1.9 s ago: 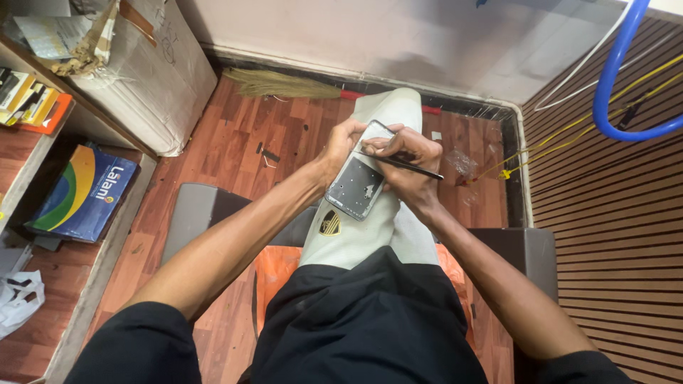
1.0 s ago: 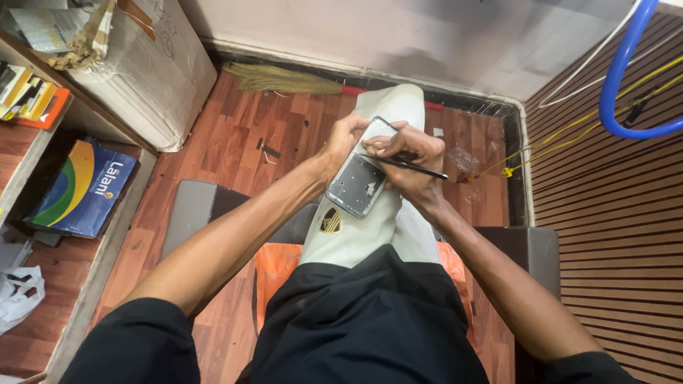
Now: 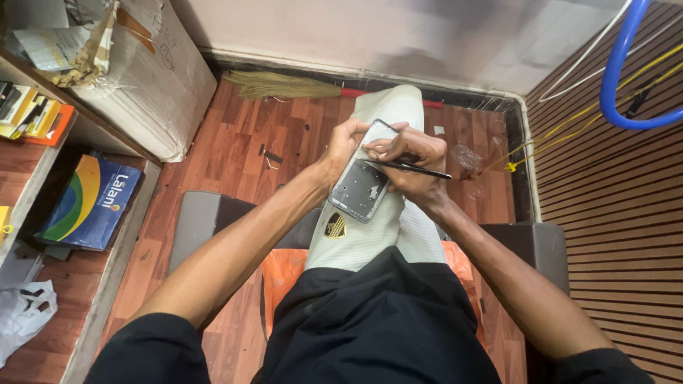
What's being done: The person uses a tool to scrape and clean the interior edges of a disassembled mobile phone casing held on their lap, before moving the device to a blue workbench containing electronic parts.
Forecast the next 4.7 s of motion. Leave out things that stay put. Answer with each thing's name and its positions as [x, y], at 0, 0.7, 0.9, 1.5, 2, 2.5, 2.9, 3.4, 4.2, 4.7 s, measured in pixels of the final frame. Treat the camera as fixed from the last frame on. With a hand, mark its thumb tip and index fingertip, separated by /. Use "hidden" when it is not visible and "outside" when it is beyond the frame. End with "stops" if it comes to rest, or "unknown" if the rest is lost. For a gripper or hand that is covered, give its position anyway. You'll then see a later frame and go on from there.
grey and silver phone casing: [365, 171] [362, 171] [363, 166] [377, 156] [377, 149] [378, 145] [372, 153] stops
thin black tweezers: [411, 169] [408, 170] [408, 164] [421, 156] [416, 142] [417, 157] stops
left hand: [367, 125]/[403, 125] [365, 128]/[404, 133] [371, 115]/[403, 122] [377, 120]/[401, 134] [366, 115]/[397, 107] [373, 113]/[399, 128] [369, 120]/[400, 138] stops
right hand: [373, 154]/[385, 161] [369, 157]/[381, 161] [372, 151]/[383, 154] [384, 144]/[398, 146] [378, 134]/[389, 132] [384, 138]/[394, 139] [377, 145]/[387, 147] stops

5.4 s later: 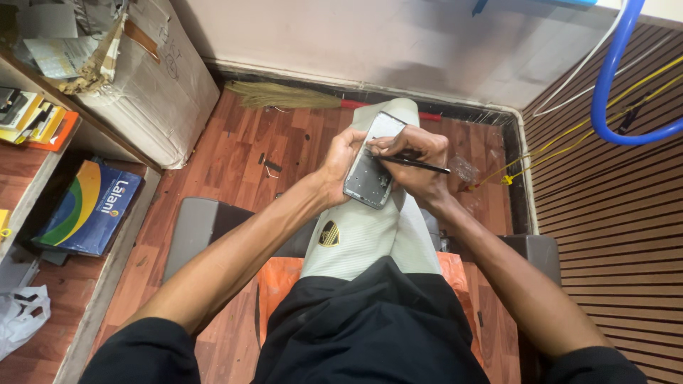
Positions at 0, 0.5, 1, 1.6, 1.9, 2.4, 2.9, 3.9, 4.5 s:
thin black tweezers: [413, 163] [409, 166] [406, 167] [409, 163] [404, 172] [404, 167] [405, 168] [405, 173] [404, 176]
left hand: [366, 132]/[393, 143] [365, 133]/[392, 144] [362, 133]/[389, 147] [363, 134]/[387, 145] [361, 134]/[374, 147] [363, 130]/[376, 143] [361, 132]/[366, 146] [361, 134]/[362, 155] [364, 133]/[363, 153]
right hand: [376, 149]/[387, 153] [376, 151]/[386, 153] [372, 158]/[382, 161] [373, 148]/[384, 152] [369, 158]/[380, 164] [370, 152]/[380, 157] [368, 156]/[380, 161] [367, 170]/[382, 172] [366, 174]/[380, 177]

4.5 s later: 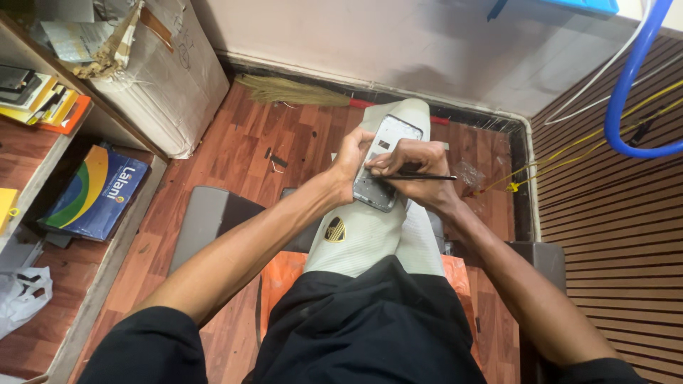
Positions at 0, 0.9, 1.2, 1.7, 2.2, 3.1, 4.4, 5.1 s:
grey and silver phone casing: [386, 162] [385, 160] [384, 157] [387, 160] [386, 157] [393, 146] stops
left hand: [376, 132]/[374, 152] [372, 132]/[373, 152] [373, 125]/[378, 145] [373, 132]/[399, 141] [371, 130]/[392, 141] [381, 121]/[399, 132] [377, 122]/[398, 130] [370, 134]/[383, 145]
right hand: [377, 173]/[391, 177] [375, 172]/[390, 176] [375, 163]/[386, 169] [385, 144]/[392, 149] [381, 154]/[391, 156] [386, 152]/[396, 157] [376, 158]/[388, 164] [377, 161]/[384, 165]

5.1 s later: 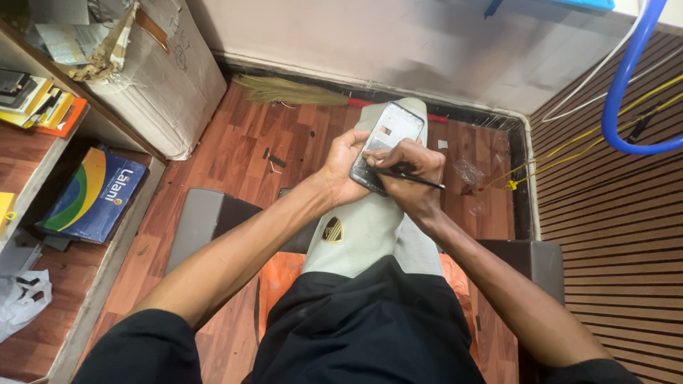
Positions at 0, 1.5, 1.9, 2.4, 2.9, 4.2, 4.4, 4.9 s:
left hand: [367, 134]/[380, 145] [370, 126]/[386, 134] [366, 133]/[379, 138] [369, 127]/[383, 134] [366, 134]/[387, 137] [370, 128]/[384, 138] [372, 126]/[379, 139] [375, 122]/[386, 131]

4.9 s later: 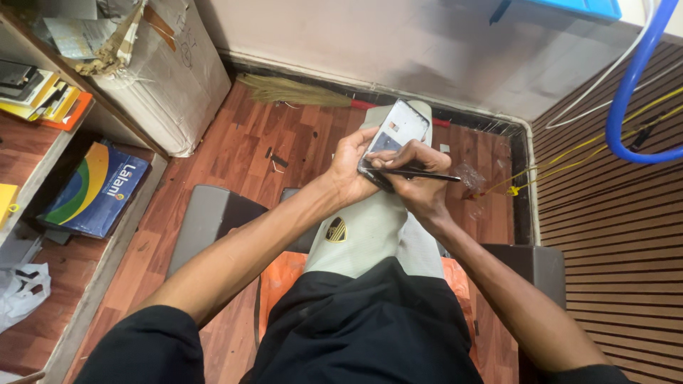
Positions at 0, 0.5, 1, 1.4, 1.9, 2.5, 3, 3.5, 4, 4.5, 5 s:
grey and silver phone casing: [393, 147] [406, 151] [405, 165] [405, 167] [405, 167] [403, 169] [403, 170] stops
thin black tweezers: [419, 174] [443, 157] [457, 146] [452, 133] [445, 126] [438, 144] [438, 145] [430, 149] stops
left hand: [380, 123]/[392, 133] [379, 120]/[418, 121] [395, 155]/[407, 144] [398, 156]/[404, 148] [396, 152]/[403, 146] [398, 152]/[400, 150] [398, 155]/[400, 151] [399, 170]/[404, 164] [399, 163]/[405, 156] [401, 164]/[407, 155] [398, 168]/[409, 154]
right hand: [377, 165]/[389, 169] [403, 150]/[413, 140] [421, 142]/[431, 121] [416, 138]/[422, 116] [415, 132]/[414, 113] [399, 147]/[409, 139] [399, 148]/[408, 142] [392, 150]/[399, 147] [397, 149]/[405, 147] [394, 149]/[404, 148] [390, 148]/[403, 146]

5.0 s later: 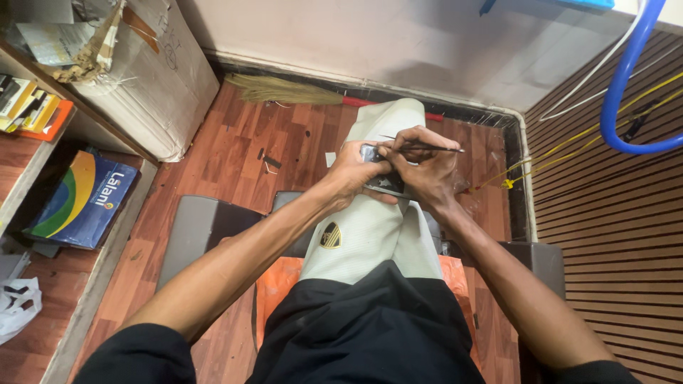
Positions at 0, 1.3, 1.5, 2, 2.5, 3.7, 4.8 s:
right hand: [383, 148]/[396, 145] [386, 146]/[393, 146] [395, 148]/[402, 147] [398, 148]/[405, 147] [385, 148]/[395, 147] stops

